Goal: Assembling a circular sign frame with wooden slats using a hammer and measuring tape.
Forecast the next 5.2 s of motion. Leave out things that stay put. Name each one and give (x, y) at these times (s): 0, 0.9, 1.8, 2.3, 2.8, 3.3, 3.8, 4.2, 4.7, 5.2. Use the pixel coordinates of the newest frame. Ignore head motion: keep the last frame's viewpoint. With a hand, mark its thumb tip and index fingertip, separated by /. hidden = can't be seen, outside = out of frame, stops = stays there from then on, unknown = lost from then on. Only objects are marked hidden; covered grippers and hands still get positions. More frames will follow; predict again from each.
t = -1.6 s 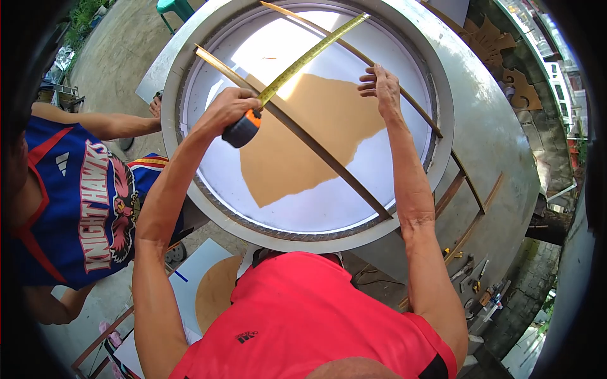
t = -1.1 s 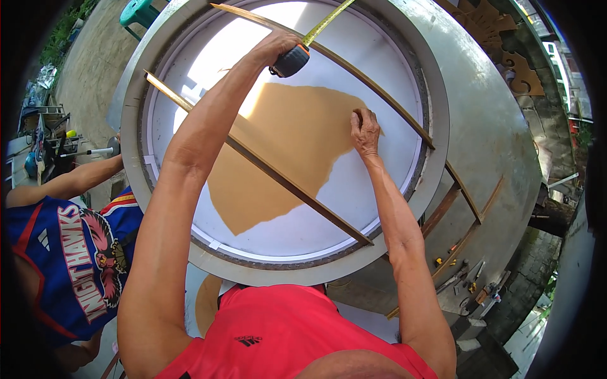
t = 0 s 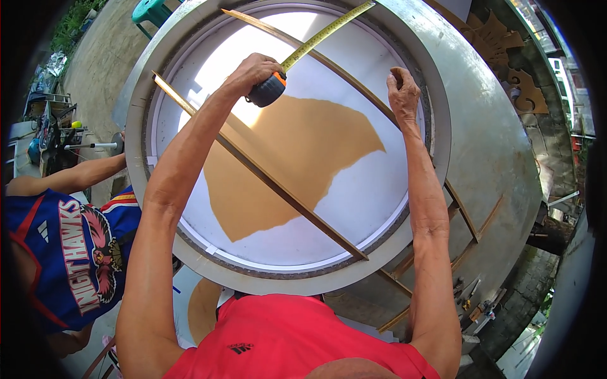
black and orange tape measure: (267, 90) (274, 94) (287, 91) (285, 89) (282, 92) (269, 131) (299, 232) (375, 307) (375, 268) (365, 285)
shorter thin brown slat: (340, 71) (332, 65) (336, 57) (350, 65) (351, 63) (409, 87) stops
left hand: (281, 71)/(283, 73) (281, 77)/(286, 81) (291, 74)/(293, 75) (290, 73)/(291, 75) (284, 77)/(286, 78) (267, 101)/(275, 110) (277, 202)/(284, 175) (218, 215)/(216, 200) (174, 212)/(173, 207) (143, 160)/(136, 149)
right hand: (391, 76)/(393, 71) (343, 75)/(341, 66) (347, 82)/(345, 64) (347, 83)/(344, 63) (348, 84)/(343, 62) (329, 93)/(333, 77) (302, 243)/(298, 216) (392, 306)/(388, 289) (389, 268)/(391, 259) (387, 283)/(393, 278)

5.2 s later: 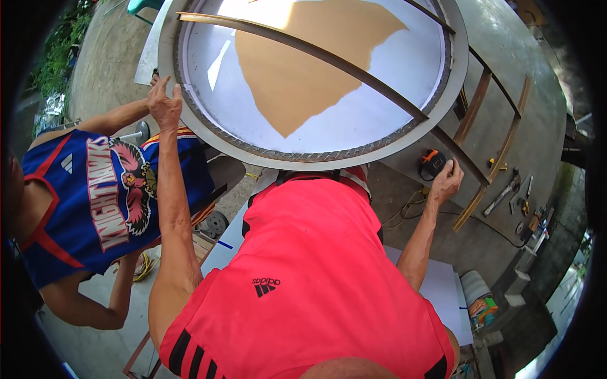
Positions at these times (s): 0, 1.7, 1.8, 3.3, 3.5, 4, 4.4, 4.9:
longer thin brown slat: (315, 52) (315, 52) (315, 52) (304, 58) (298, 57) (298, 59) (293, 59) (274, 49)
left hand: (177, 83)/(169, 75) (182, 9)/(182, 10) (181, 10)/(182, 9) (191, 17)/(187, 16) (191, 13)/(192, 6) (190, 29)/(195, 18) (190, 30)/(194, 21) (191, 27)/(194, 25)
right hand: (451, 161)/(454, 158) (394, 94)/(409, 85) (350, 67)/(360, 53) (214, 31)/(213, 31) stops

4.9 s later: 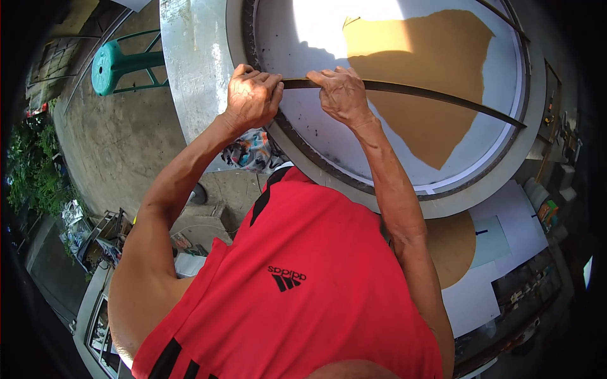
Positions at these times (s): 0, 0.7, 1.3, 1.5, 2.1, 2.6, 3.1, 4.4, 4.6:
longer thin brown slat: (410, 90) (426, 93) (424, 91) (420, 92) (411, 93) (407, 94) (396, 95) (391, 100) (389, 99)
left hand: (278, 85)/(277, 79) (280, 91)/(281, 76) (281, 91)/(281, 72) (279, 95)/(278, 75) (271, 101)/(268, 80) (270, 103)/(264, 84) (258, 101)/(255, 93) outside outside
right hand: (324, 84)/(314, 80) (317, 90)/(311, 85) (340, 92)/(335, 72) (433, 125)/(445, 112) (466, 205)/(475, 203) (439, 183)/(451, 178) (281, 93)/(292, 88) (273, 102)/(276, 98) (271, 100)/(272, 98)

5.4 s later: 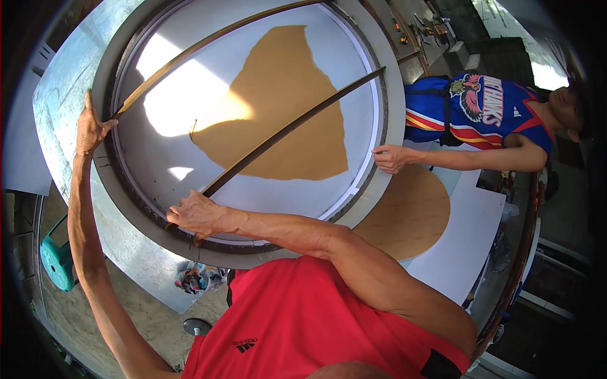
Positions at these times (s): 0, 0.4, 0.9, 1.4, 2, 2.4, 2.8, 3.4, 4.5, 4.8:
longer thin brown slat: (280, 135) (283, 133) (259, 152) (249, 158) (273, 140) (285, 131) (286, 128) (285, 128) (264, 143) (269, 143)
left hand: (112, 121)/(90, 88) (111, 123)/(89, 90) (109, 120)/(84, 94) (109, 119)/(83, 98) (112, 115)/(90, 86) (115, 120)/(92, 88) (115, 122)/(92, 89) (116, 122)/(90, 89) (117, 107)/(107, 94) (151, 175)/(143, 167)
right hand: (199, 241)/(182, 219) (187, 234)/(177, 225) (196, 233)/(180, 221) (198, 233)/(183, 218) (193, 232)/(181, 222) (189, 232)/(180, 224) (186, 229)/(178, 223) (189, 229)/(180, 222) stops

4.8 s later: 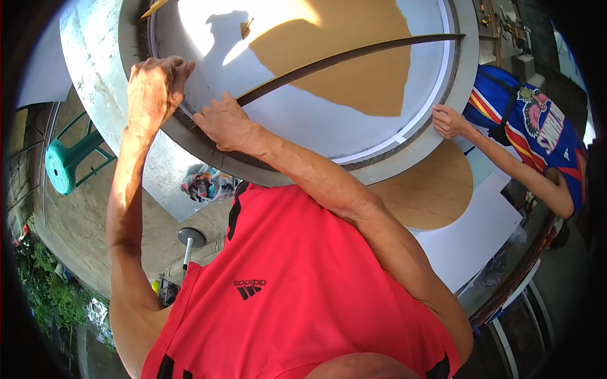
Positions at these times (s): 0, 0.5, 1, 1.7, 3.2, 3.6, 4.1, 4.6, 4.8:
longer thin brown slat: (330, 61) (332, 58) (345, 57) (340, 54) (320, 76) (315, 92) (328, 93) (335, 87) (336, 86)
left hand: (185, 65)/(177, 55) (208, 127)/(192, 107) (212, 127)/(203, 117) (208, 123)/(203, 118) (203, 150)/(201, 133) (225, 186)/(198, 142) (198, 173)/(202, 147) stops
right hand: (218, 135)/(206, 124) (220, 136)/(205, 110) (272, 93)/(275, 76) outside (229, 140)/(222, 130) (230, 142)/(222, 136) (226, 146)/(221, 143) stops

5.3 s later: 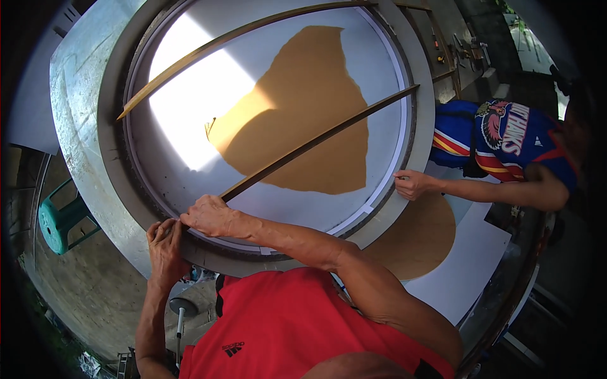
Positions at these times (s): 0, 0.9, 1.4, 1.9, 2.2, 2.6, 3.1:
longer thin brown slat: (302, 149) (300, 143) (294, 133) (293, 130) (295, 131) (295, 128) (298, 122)
left hand: (185, 252)/(179, 220) (177, 243)/(177, 219) (176, 239)/(175, 216) (172, 235)/(174, 212) (172, 234)/(174, 212) (173, 232)/(172, 209) (173, 234)/(169, 204)
right hand: (196, 224)/(193, 220) (285, 174)/(285, 159) (390, 188)/(391, 178) (404, 189)/(409, 179) (411, 181)/(418, 169) (457, 108)/(468, 89) (413, 176)/(414, 164)

